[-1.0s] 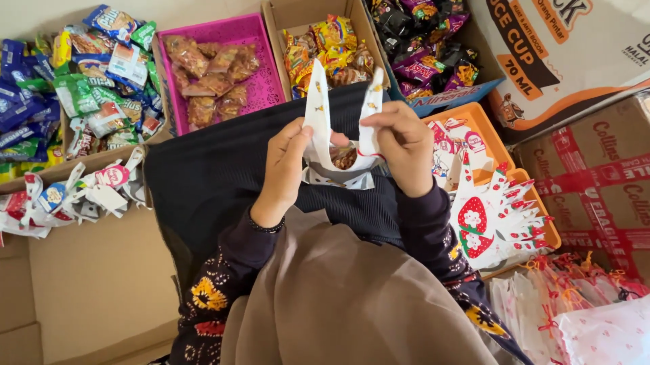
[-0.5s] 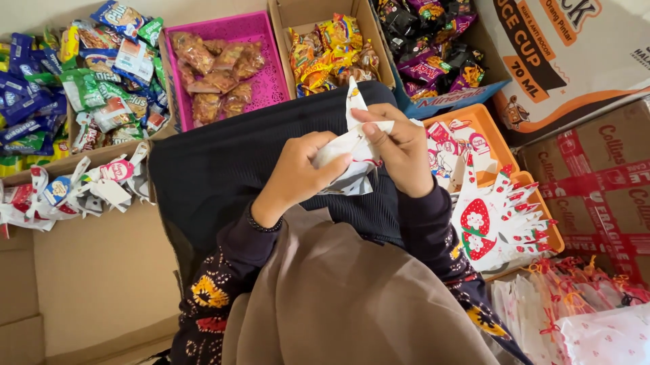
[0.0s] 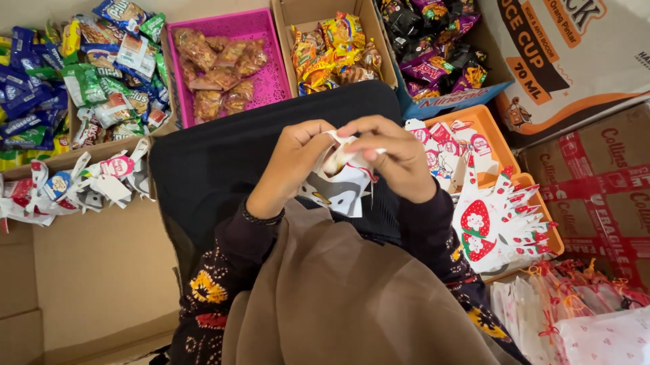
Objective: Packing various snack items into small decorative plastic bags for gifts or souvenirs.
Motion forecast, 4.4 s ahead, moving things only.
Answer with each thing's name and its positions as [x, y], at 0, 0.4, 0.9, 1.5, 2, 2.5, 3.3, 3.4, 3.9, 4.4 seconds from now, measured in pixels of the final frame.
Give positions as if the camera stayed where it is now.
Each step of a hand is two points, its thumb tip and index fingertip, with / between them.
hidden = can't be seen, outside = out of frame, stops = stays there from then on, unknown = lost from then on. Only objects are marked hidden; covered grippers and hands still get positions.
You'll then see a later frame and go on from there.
white and grey rabbit-ear gift bag filled with snacks: [338, 178] [334, 156] [334, 136] [375, 151] [370, 167] [360, 156] [361, 169] [365, 169] [366, 167] [366, 179]
left hand: [335, 139]/[343, 151] [328, 123]/[336, 100] [318, 104]/[320, 91] [358, 141]/[360, 121] [366, 139]/[366, 134] [350, 134]/[346, 136] [349, 132]/[358, 135] [359, 140]/[360, 132] [353, 142]/[367, 148] [372, 166]/[361, 177]
right hand: [362, 149]/[347, 147] [351, 140]/[339, 127] [397, 115]/[368, 113] [444, 105]/[418, 108] [437, 108]/[414, 110] [433, 99]/[411, 99] [375, 158]/[387, 139] [383, 151]/[381, 146] [395, 136]/[399, 124] [375, 145]/[367, 141]

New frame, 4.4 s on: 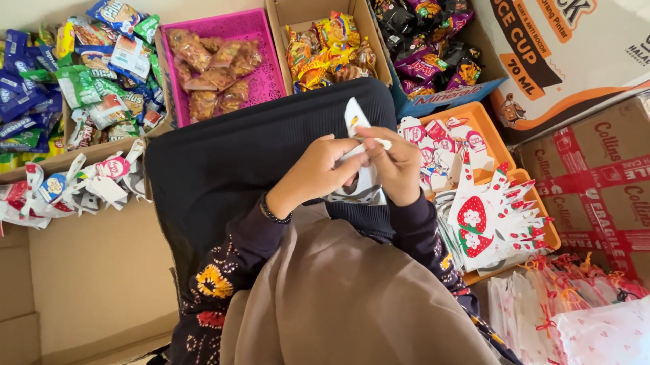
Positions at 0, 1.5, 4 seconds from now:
white and grey rabbit-ear gift bag filled with snacks: [360, 174] [371, 164] [3, 277]
left hand: [365, 161]/[355, 173] [295, 120]/[306, 121] [44, 249]/outside
right hand: [368, 140]/[360, 137] [446, 144]/[427, 138] [380, 122]/[383, 112]

